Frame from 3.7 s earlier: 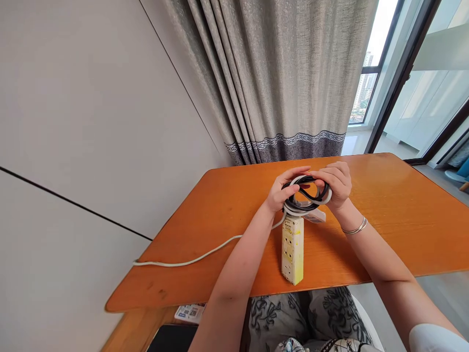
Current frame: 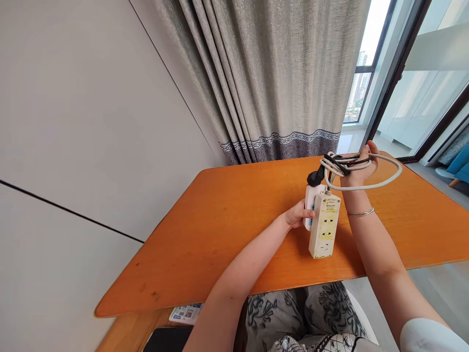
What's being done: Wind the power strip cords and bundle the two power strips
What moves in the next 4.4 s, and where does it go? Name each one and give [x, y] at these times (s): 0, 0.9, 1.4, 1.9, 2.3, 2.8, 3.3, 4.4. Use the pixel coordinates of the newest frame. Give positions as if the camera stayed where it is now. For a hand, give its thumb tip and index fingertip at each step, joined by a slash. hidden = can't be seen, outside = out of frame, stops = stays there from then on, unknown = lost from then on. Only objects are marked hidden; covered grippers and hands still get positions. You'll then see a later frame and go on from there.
cream power strip with black cord: [325, 225] [246, 203] [226, 182] [204, 218] [211, 220] stops
white power strip with white cord: [311, 203] [238, 192] [212, 175] [199, 203] [198, 216] stops
left hand: [316, 217]/[330, 204] [247, 193]/[245, 189] [224, 172]/[224, 171] [210, 205]/[205, 205] [213, 198]/[206, 198] [257, 198]/[253, 185] [284, 200]/[280, 192] [279, 198]/[277, 194]
right hand: [370, 146]/[365, 140] [298, 191]/[297, 183] [299, 190]/[297, 187] [300, 192]/[296, 189] [299, 193]/[296, 191] [299, 193]/[296, 191] [303, 188]/[302, 182] [303, 188]/[305, 187]

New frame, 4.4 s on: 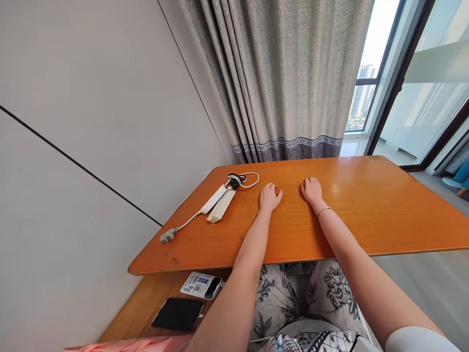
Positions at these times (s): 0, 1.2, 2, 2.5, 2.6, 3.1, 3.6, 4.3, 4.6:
cream power strip with black cord: [221, 205] [221, 205] [221, 205] [221, 205] [221, 205] [221, 205] [224, 206] [227, 207] [248, 200]
white power strip with white cord: [214, 199] [214, 199] [214, 199] [214, 199] [214, 199] [214, 199] [214, 199] [217, 201] [242, 189]
left hand: [280, 191]/[279, 188] [279, 191]/[278, 190] [320, 226]/[334, 214] [311, 208]/[319, 196] [308, 207]/[315, 195] [248, 186]/[243, 180] [239, 181]/[228, 174] [252, 179]/[246, 172] [274, 178]/[273, 167]
right hand: [302, 184]/[304, 183] [304, 186]/[303, 188] [301, 184]/[301, 185] [295, 199]/[295, 190] [298, 193]/[298, 190] [303, 188]/[301, 188] [303, 188]/[300, 188] [298, 190]/[295, 191] [302, 179]/[303, 175]

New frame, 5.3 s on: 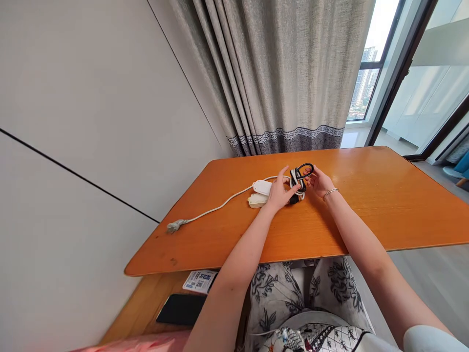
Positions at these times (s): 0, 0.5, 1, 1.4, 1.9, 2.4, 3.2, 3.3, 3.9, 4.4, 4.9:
white power strip with white cord: [263, 187] [258, 187] [258, 186] [262, 184] [262, 184] [263, 183] [264, 183] [268, 178] stops
left hand: [299, 186]/[292, 169] [287, 184]/[287, 170] [282, 178]/[283, 170] [283, 177]/[284, 171] [283, 176]/[284, 170] [285, 176]/[283, 169] [287, 175]/[285, 171] [289, 177]/[287, 173] [285, 175]/[287, 173] [286, 176]/[288, 174] [282, 173]/[284, 172]
right hand: [312, 166]/[308, 169] [305, 168]/[300, 170] [300, 171]/[294, 174] stops

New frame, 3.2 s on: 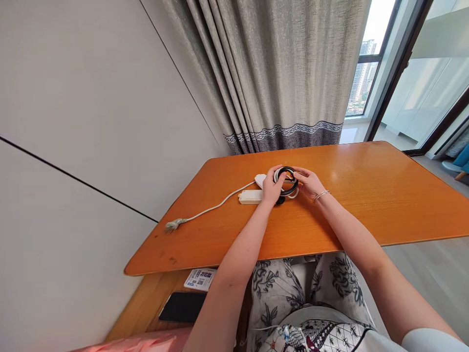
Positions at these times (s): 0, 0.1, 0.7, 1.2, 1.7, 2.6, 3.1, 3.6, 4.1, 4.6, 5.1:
left hand: [285, 172]/[282, 168] [287, 173]/[284, 170] [282, 172]/[285, 169] [284, 172]/[285, 171] [280, 170]/[282, 169] [279, 172]/[278, 168] [272, 171]/[272, 168] [291, 184]/[291, 182] [286, 184]/[288, 182] [281, 185]/[285, 184] [292, 185]/[291, 186]
right hand: [291, 174]/[293, 170] [290, 176]/[293, 172] [292, 176]/[294, 175] [293, 177]/[295, 177] [293, 175]/[294, 176] [281, 194]/[281, 186] [312, 164]/[314, 167] [330, 162]/[330, 162] [311, 164]/[310, 168] [297, 181]/[300, 181] [319, 165]/[316, 163]

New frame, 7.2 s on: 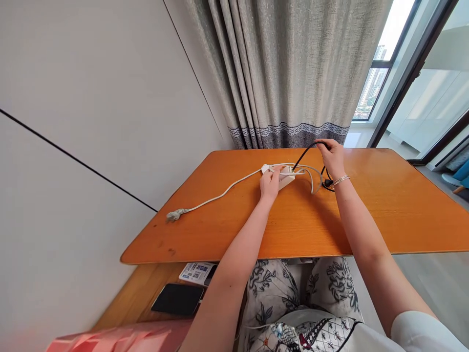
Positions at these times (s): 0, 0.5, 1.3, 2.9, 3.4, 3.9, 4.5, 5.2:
cream power strip with black cord: [285, 178] [293, 166] [320, 171] [275, 162] [274, 173] [281, 180] [274, 167] [292, 185]
left hand: [275, 168]/[283, 167] [276, 173]/[281, 179] [331, 161]/[327, 174] [228, 121]/[237, 140] [264, 124]/[269, 139] [243, 116]/[254, 139] [272, 126]/[277, 144] [296, 140]/[290, 167]
right hand: [318, 144]/[312, 142] [335, 127]/[330, 121] [331, 129]/[326, 121] [367, 132]/[361, 119] [326, 166]/[324, 155] [299, 171]/[297, 159] [304, 169]/[298, 169] [308, 150]/[304, 137]

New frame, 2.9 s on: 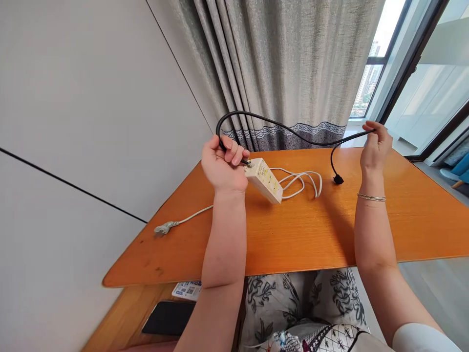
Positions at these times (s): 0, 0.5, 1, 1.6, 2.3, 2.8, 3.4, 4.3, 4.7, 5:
cream power strip with black cord: [265, 182] [267, 192] [275, 196] [269, 186] [288, 213] [287, 214] [283, 208] [279, 197] [276, 195] [270, 191]
left hand: [213, 129]/[225, 150] [255, 131]/[261, 147] [230, 123]/[243, 148] [264, 133]/[271, 152] [292, 148]/[285, 178] [300, 149]/[298, 172] [243, 132]/[247, 156] [210, 128]/[219, 155] [204, 134]/[212, 153] [200, 126]/[212, 151]
right hand: [368, 133]/[361, 120] [325, 170]/[322, 158] [297, 178]/[294, 164] [302, 178]/[295, 178] [305, 159]/[300, 144] [307, 153]/[302, 152] [309, 161]/[301, 157] [309, 159]/[308, 165] [324, 136]/[318, 142] [317, 146]/[311, 152]

